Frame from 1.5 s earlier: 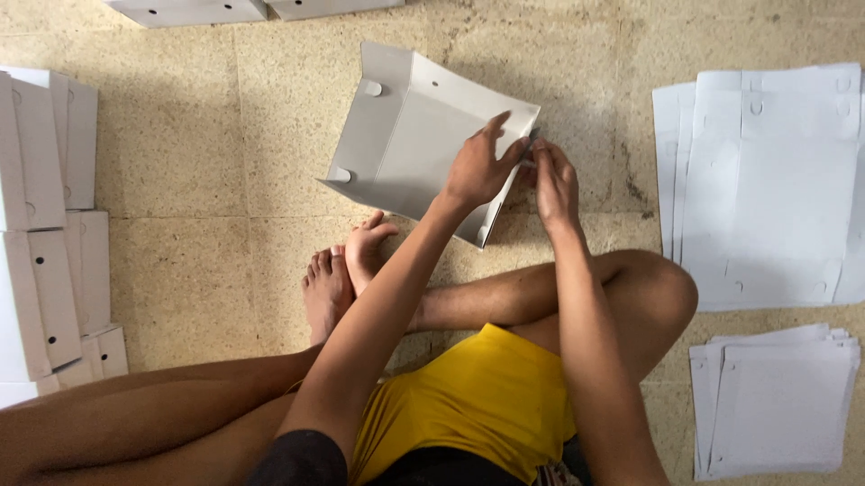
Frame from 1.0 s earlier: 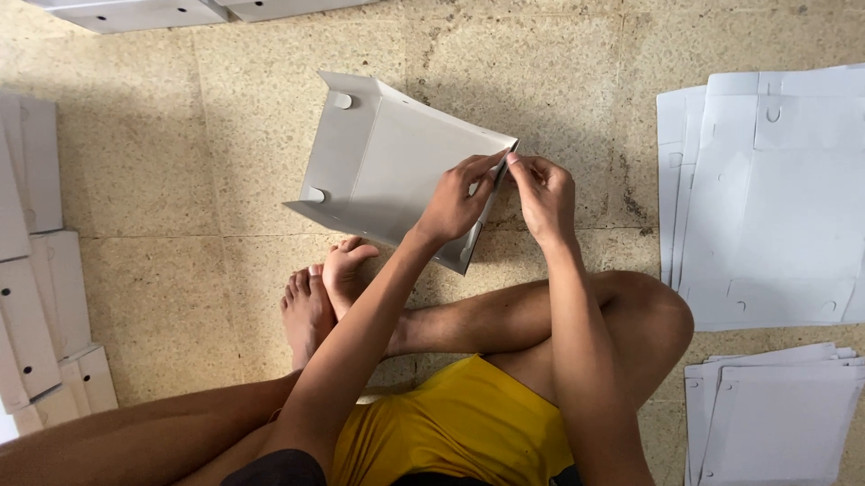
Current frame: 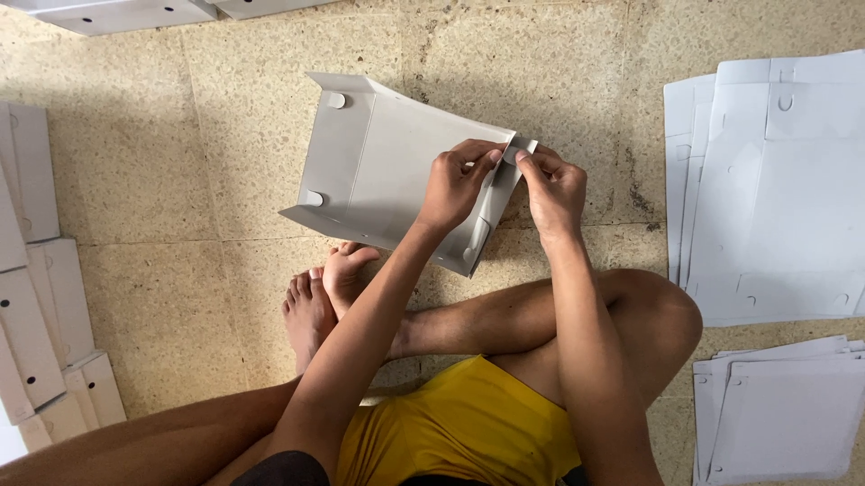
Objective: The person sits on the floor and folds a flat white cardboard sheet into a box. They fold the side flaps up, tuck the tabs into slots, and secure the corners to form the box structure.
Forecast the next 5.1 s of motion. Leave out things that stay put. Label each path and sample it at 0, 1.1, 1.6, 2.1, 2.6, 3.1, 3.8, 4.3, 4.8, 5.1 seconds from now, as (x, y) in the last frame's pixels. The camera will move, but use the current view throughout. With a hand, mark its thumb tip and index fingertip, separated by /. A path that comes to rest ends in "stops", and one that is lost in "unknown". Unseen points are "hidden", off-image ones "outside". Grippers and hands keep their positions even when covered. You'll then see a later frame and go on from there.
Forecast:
white cardboard box with grey interior: (401, 170) (398, 168) (475, 150) (462, 164) (458, 165) (442, 130) (430, 151) (436, 154) (452, 165) (466, 136)
left hand: (498, 151)/(507, 148) (515, 166)/(508, 137) (473, 253)/(484, 258) (517, 140)/(541, 95) (473, 133)/(502, 102) (453, 150)/(457, 128) (453, 213)/(462, 156) (447, 214)/(467, 158) (468, 183)/(480, 148) (406, 186)/(344, 140)
right hand: (516, 156)/(512, 170) (518, 162)/(508, 153) (538, 150)/(558, 127) (539, 164)/(561, 113) (541, 181)/(519, 152) (470, 211)/(469, 198) (538, 152)/(547, 142) (496, 187)/(484, 155) (522, 155)/(538, 145) (544, 151)/(553, 149)

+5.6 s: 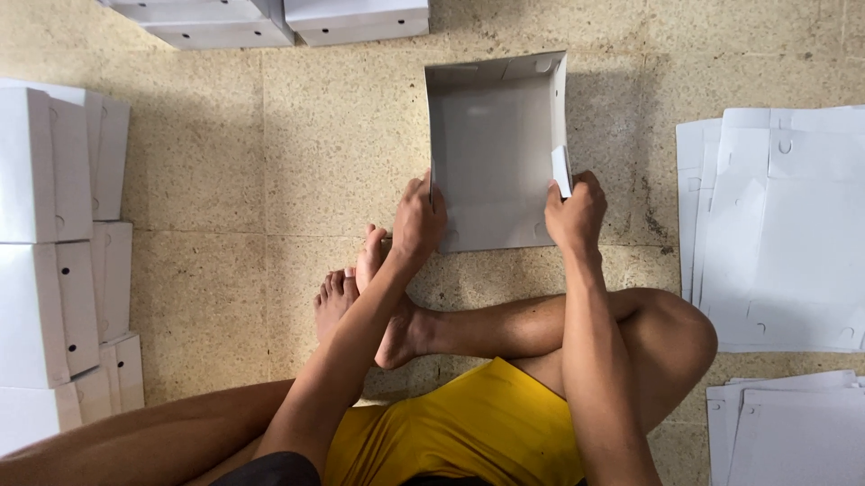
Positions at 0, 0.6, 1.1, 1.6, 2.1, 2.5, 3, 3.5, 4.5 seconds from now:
white cardboard box with grey interior: (496, 151) (491, 126) (490, 131) (484, 133) (477, 150) (456, 175) (455, 135) (448, 140) (452, 147)
left hand: (436, 186)/(433, 170) (470, 218)/(418, 153) (451, 209)/(435, 187) (458, 214)/(422, 169) (500, 242)/(496, 249) (497, 235)/(505, 235) (477, 221)/(491, 225) (497, 225)/(499, 216) (493, 219)/(499, 211)
right hand: (551, 184)/(568, 186) (521, 186)/(580, 137) (531, 218)/(565, 173) (540, 186)/(554, 169) (548, 171)/(559, 176) (508, 226)/(509, 226) (522, 213)/(513, 207) (510, 220)/(506, 213) (510, 222)/(505, 229)

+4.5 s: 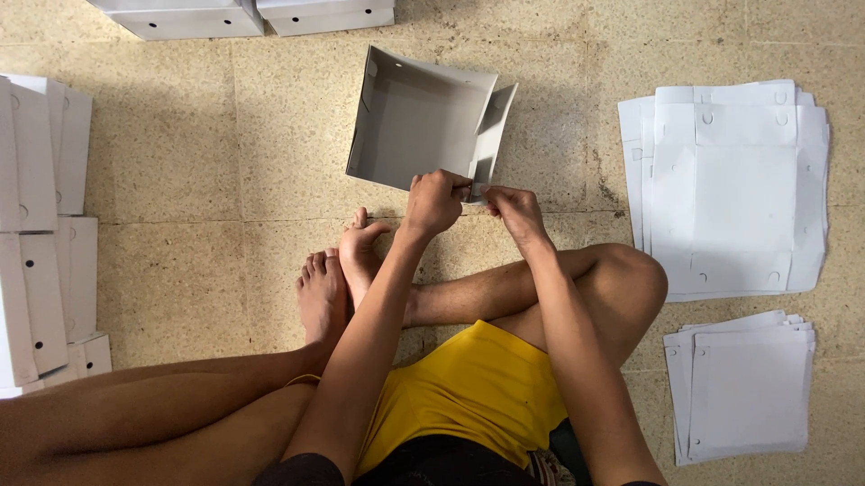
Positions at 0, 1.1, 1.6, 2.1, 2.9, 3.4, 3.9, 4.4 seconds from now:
white cardboard box with grey interior: (427, 124) (429, 126) (427, 125) (424, 123) (426, 148) (425, 153) (428, 153) (421, 161)
left hand: (468, 190)/(474, 184) (469, 197)/(471, 205) (466, 189)/(470, 190) (464, 193)/(468, 174) (501, 154)/(496, 133) (488, 171)/(499, 155) (495, 177)/(502, 163) (494, 167)/(498, 161)
right hand: (485, 191)/(480, 199) (479, 197)/(479, 203) (476, 197)/(481, 197) (470, 203)/(468, 197) (506, 153)/(506, 154) (507, 161)/(505, 161) (511, 164)/(509, 159) (511, 173)/(507, 172)

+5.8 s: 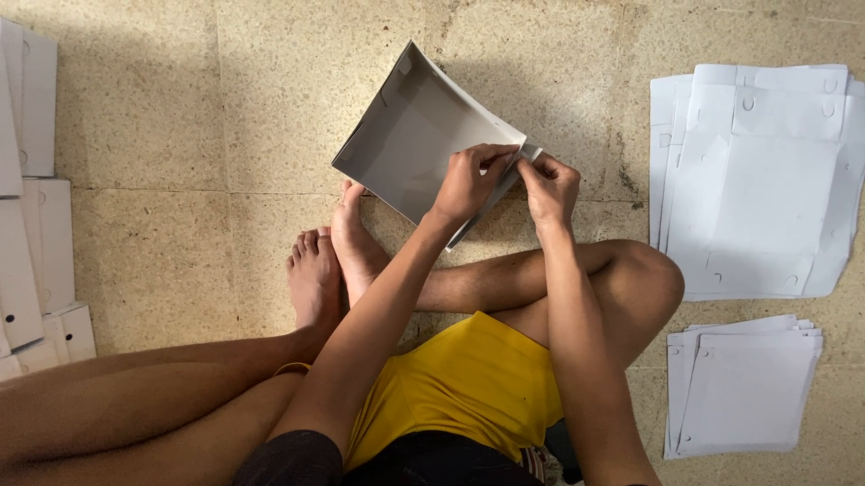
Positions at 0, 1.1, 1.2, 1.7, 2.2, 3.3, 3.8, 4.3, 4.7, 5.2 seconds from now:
white cardboard box with grey interior: (427, 139) (428, 138) (445, 126) (470, 106) (468, 101) (471, 107) (432, 102) (469, 110) (468, 106) (445, 106)
left hand: (509, 155)/(517, 144) (507, 171)/(520, 161) (505, 182)/(519, 175) (414, 179)/(422, 171) (409, 186)/(431, 161) (419, 165)/(415, 144) (379, 126)/(349, 114) (423, 176)/(425, 128) (428, 164)/(410, 120) (415, 147)/(382, 114)
right hand: (516, 158)/(518, 173) (518, 170)/(541, 136) (516, 175)/(530, 144) (499, 188)/(511, 183) (498, 180)/(510, 173) (496, 177)/(515, 164) (530, 183)/(514, 191) (503, 175)/(516, 146) (499, 177)/(518, 149) (508, 186)/(563, 132)

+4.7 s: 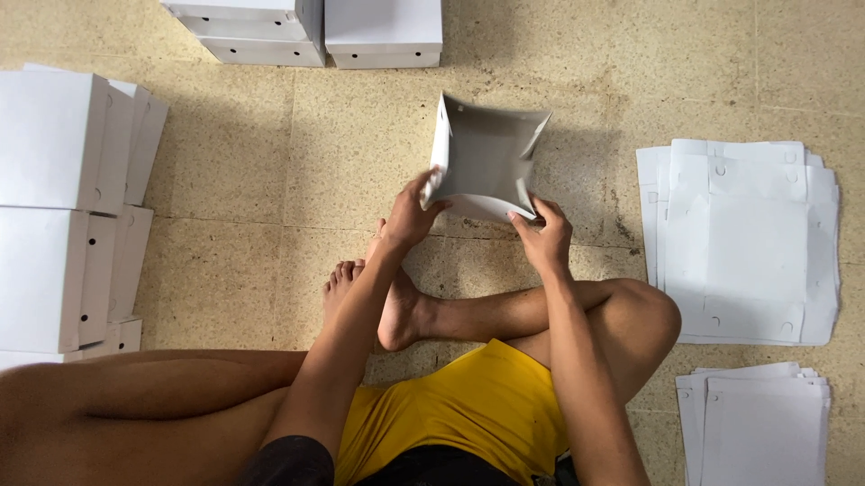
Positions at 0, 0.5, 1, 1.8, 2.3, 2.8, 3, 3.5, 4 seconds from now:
white cardboard box with grey interior: (487, 158) (469, 155) (486, 163) (465, 143) (491, 163) (492, 166) (494, 154) (464, 145) (486, 160)
left hand: (452, 203)/(439, 168) (444, 184)/(417, 160) (455, 207)/(448, 179) (445, 178)/(412, 162) (464, 230)/(448, 170) (461, 212)/(460, 177) (454, 198)/(433, 163) (434, 181)/(417, 156) (459, 204)/(446, 173)
right hand: (512, 216)/(527, 193) (520, 224)/(564, 179) (508, 216)/(530, 202) (529, 227)/(507, 230) (519, 216)/(560, 175) (511, 218)/(533, 188) (512, 217)/(543, 187) (526, 221)/(562, 185) (510, 211)/(524, 195)

